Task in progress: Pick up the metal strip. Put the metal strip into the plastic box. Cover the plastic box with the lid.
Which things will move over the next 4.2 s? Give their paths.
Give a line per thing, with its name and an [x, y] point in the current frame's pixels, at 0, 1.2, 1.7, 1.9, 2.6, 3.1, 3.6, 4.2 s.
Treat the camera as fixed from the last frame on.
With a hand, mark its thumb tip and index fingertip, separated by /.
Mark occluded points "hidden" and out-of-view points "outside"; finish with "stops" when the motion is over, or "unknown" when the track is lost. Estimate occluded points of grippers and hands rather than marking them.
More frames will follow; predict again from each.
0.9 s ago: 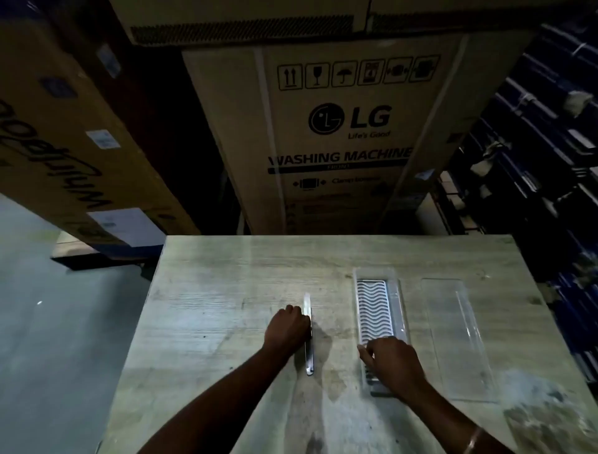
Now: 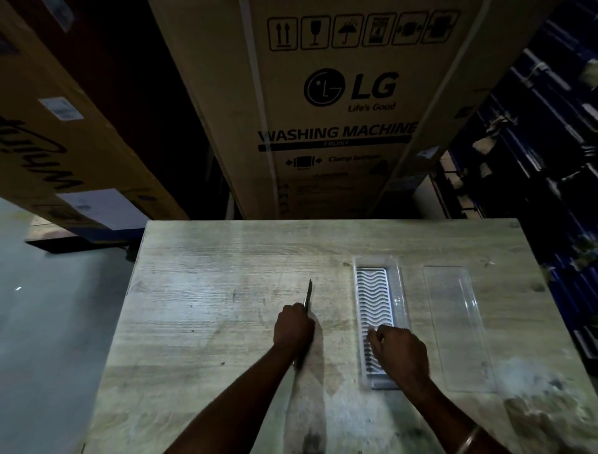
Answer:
thin metal strip: [305, 323] [336, 261] [355, 266] [362, 267] [372, 273] [385, 288] [389, 320] [379, 310]
left hand: [308, 317]/[301, 315] [350, 277]/[341, 241] [366, 274]/[367, 267] [382, 288]/[375, 264] [389, 305]/[385, 273] [394, 325]/[388, 308] [390, 350]/[389, 337] [383, 328]/[373, 320]
right hand: [372, 336]/[386, 353] [389, 323]/[397, 343] [396, 323]/[402, 340] [397, 325]/[403, 340] [405, 329]/[411, 345] [412, 318]/[414, 338] [438, 346]/[430, 355] [445, 346]/[438, 354]

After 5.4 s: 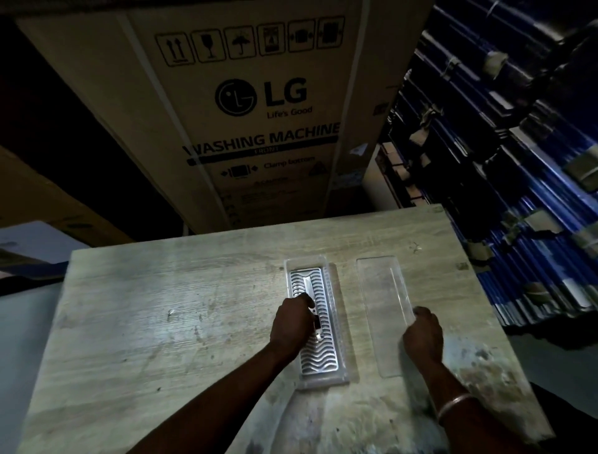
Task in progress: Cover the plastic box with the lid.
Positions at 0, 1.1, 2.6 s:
clear plastic lid: [389, 315] [342, 309] [318, 319]
left hand: [310, 316]/[312, 308] [310, 328]/[299, 314] [302, 347]/[290, 318]
right hand: [416, 338]/[416, 317] [354, 319]/[352, 302] [355, 328]/[348, 313]

